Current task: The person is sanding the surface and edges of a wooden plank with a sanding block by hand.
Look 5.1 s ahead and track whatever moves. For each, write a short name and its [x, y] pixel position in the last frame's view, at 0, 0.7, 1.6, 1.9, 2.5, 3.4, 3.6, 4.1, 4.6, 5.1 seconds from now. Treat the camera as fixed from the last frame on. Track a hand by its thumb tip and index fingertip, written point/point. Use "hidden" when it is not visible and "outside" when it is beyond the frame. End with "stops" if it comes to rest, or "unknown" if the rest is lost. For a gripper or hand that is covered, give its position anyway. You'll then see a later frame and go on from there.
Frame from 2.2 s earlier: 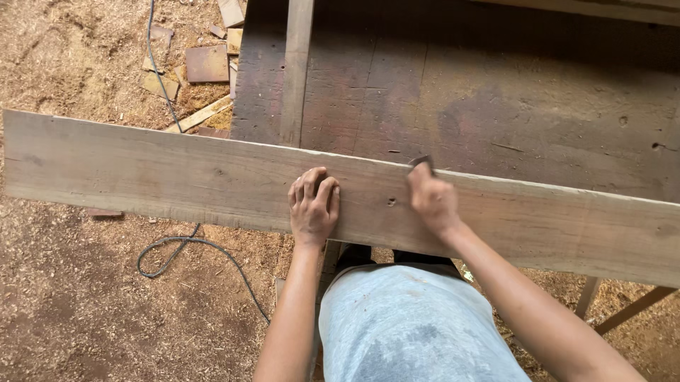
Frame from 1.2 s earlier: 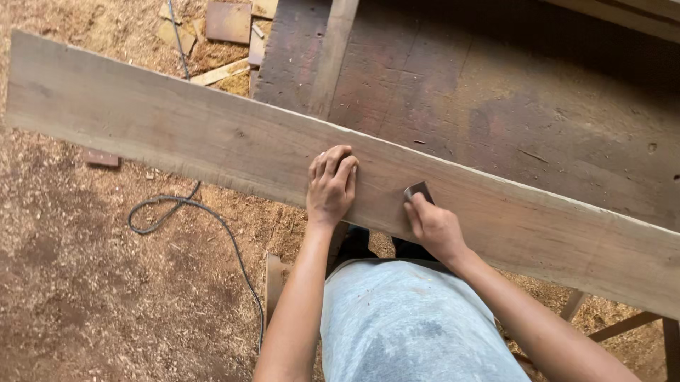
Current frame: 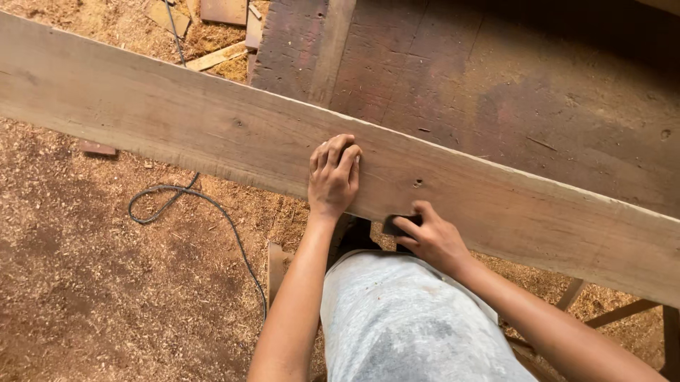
small dark sanding block: [401, 225] [412, 246] [454, 263] [436, 258] [491, 276] [478, 270] [533, 292] [525, 282] [453, 267] [503, 286]
left hand: [357, 156]/[356, 148] [402, 183]/[402, 171] [422, 214]/[425, 202] [423, 211]/[426, 201] [422, 210]/[425, 199] [423, 210]/[426, 200] [424, 210]/[425, 200] [422, 207]/[422, 198] [424, 211]/[426, 201] [479, 262]/[486, 253]
right hand: [387, 234]/[385, 214] [414, 262]/[413, 243] [447, 279]/[450, 258] [438, 274]/[442, 254] [473, 279]/[482, 263] [477, 271]/[474, 267] [525, 291]/[529, 284] [518, 283]/[521, 277] [466, 268]/[458, 260] [499, 292]/[505, 281]

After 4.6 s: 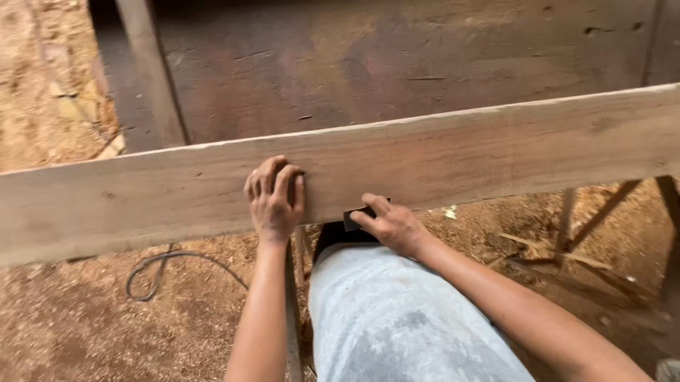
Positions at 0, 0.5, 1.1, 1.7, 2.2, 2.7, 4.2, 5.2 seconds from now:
small dark sanding block: [359, 218] [418, 215] [491, 190] [474, 196] [448, 197] [460, 198] [454, 192] [493, 197]
left hand: [299, 178]/[294, 168] [371, 203]/[372, 192] [405, 171]/[400, 164] [406, 171]/[403, 163] [405, 170]/[401, 163] [405, 170]/[401, 163] [405, 169]/[400, 163] [472, 174]/[471, 163]
right hand: [374, 213]/[360, 209] [418, 222]/[417, 209] [488, 199]/[488, 185] [470, 208]/[474, 192] [454, 206]/[455, 191] [466, 202]/[467, 192] [466, 201]/[461, 188] [509, 196]/[502, 199]

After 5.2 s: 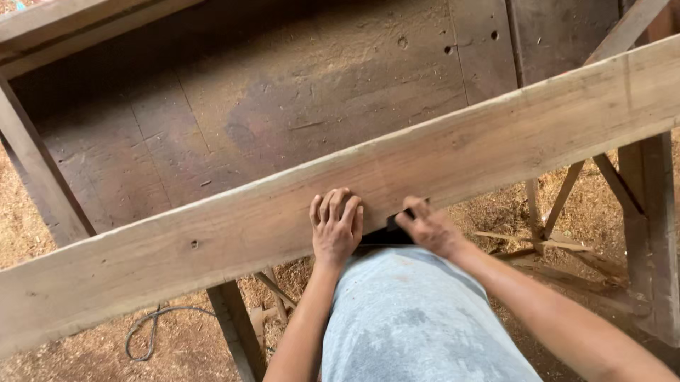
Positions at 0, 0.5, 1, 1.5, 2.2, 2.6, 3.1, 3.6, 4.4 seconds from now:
small dark sanding block: [401, 219] [422, 210] [452, 199] [451, 199] [511, 195] [553, 179] [580, 172] [608, 167] [611, 152]
left hand: [361, 209]/[357, 200] [401, 210]/[395, 195] [435, 174]/[434, 168] [434, 175]/[435, 168] [472, 188]/[465, 168] [505, 174]/[499, 162] [537, 170]/[532, 161] [555, 164]/[551, 159] [585, 141]/[588, 133]
right hand: [416, 214]/[408, 218] [436, 212]/[430, 210] [461, 206]/[449, 197] [460, 204]/[451, 196] [517, 195]/[511, 190] [554, 180]/[551, 174] [586, 171]/[579, 168] [621, 166]/[610, 163] [623, 156]/[615, 148]

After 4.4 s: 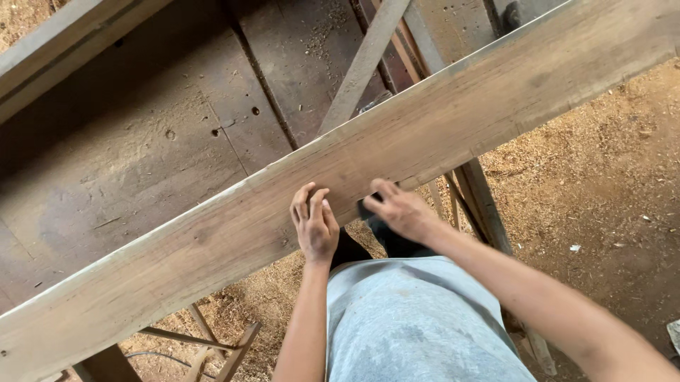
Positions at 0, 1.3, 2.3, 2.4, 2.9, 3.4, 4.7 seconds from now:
small dark sanding block: [371, 203] [434, 165] [434, 137] [417, 140] [347, 177] [391, 121] [315, 155]
left hand: [324, 201]/[325, 192] [327, 200]/[329, 192] [335, 198]/[330, 179] [332, 199]/[326, 178] [321, 202]/[319, 182] [319, 202]/[317, 183] [238, 219]/[236, 210]
right hand: [387, 204]/[372, 198] [436, 186]/[440, 168] [417, 160]/[417, 157] [407, 160]/[404, 153] [359, 172]/[353, 166] [384, 141]/[385, 138] [306, 178]/[305, 174]

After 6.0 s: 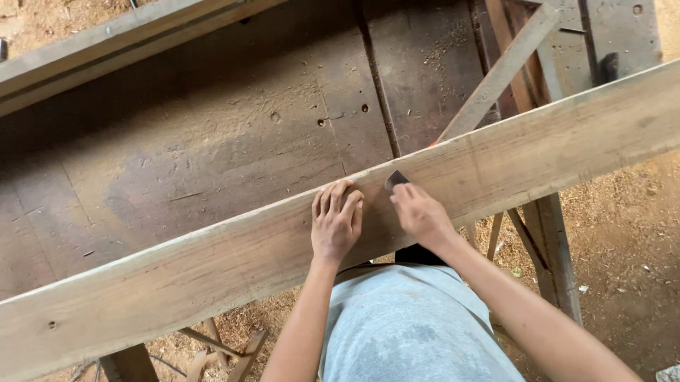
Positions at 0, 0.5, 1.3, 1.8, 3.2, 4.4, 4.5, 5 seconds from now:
small dark sanding block: [396, 183] [411, 180] [422, 162] [391, 172] [408, 186] [335, 217] [339, 219] [364, 182]
left hand: [360, 202]/[359, 195] [355, 202]/[356, 194] [354, 202]/[354, 193] [351, 201]/[353, 192] [333, 232]/[333, 227] [298, 240]/[292, 221] stops
right hand: [406, 185]/[407, 185] [404, 186]/[409, 188] [401, 170]/[405, 178] [383, 180]/[391, 185] [409, 197]/[408, 203] [343, 219]/[346, 225] [339, 219]/[347, 223] [343, 203]/[347, 212]

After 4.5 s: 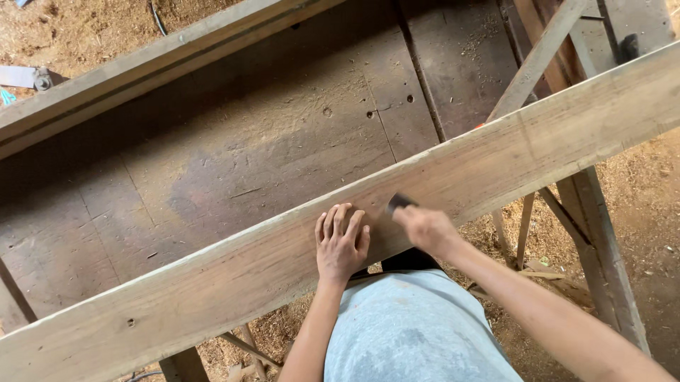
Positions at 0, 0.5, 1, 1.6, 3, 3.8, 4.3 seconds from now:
small dark sanding block: [401, 205] [418, 169] [378, 202] [382, 184] [414, 167] [383, 166] [410, 144]
left hand: [366, 226]/[360, 209] [366, 227]/[360, 210] [356, 226]/[357, 208] [357, 220]/[353, 205] stops
right hand: [403, 204]/[407, 208] [400, 191]/[402, 200] [387, 195]/[382, 195] [377, 184]/[381, 187] [405, 171]/[405, 186] [377, 175]/[380, 179] [394, 159]/[392, 164]

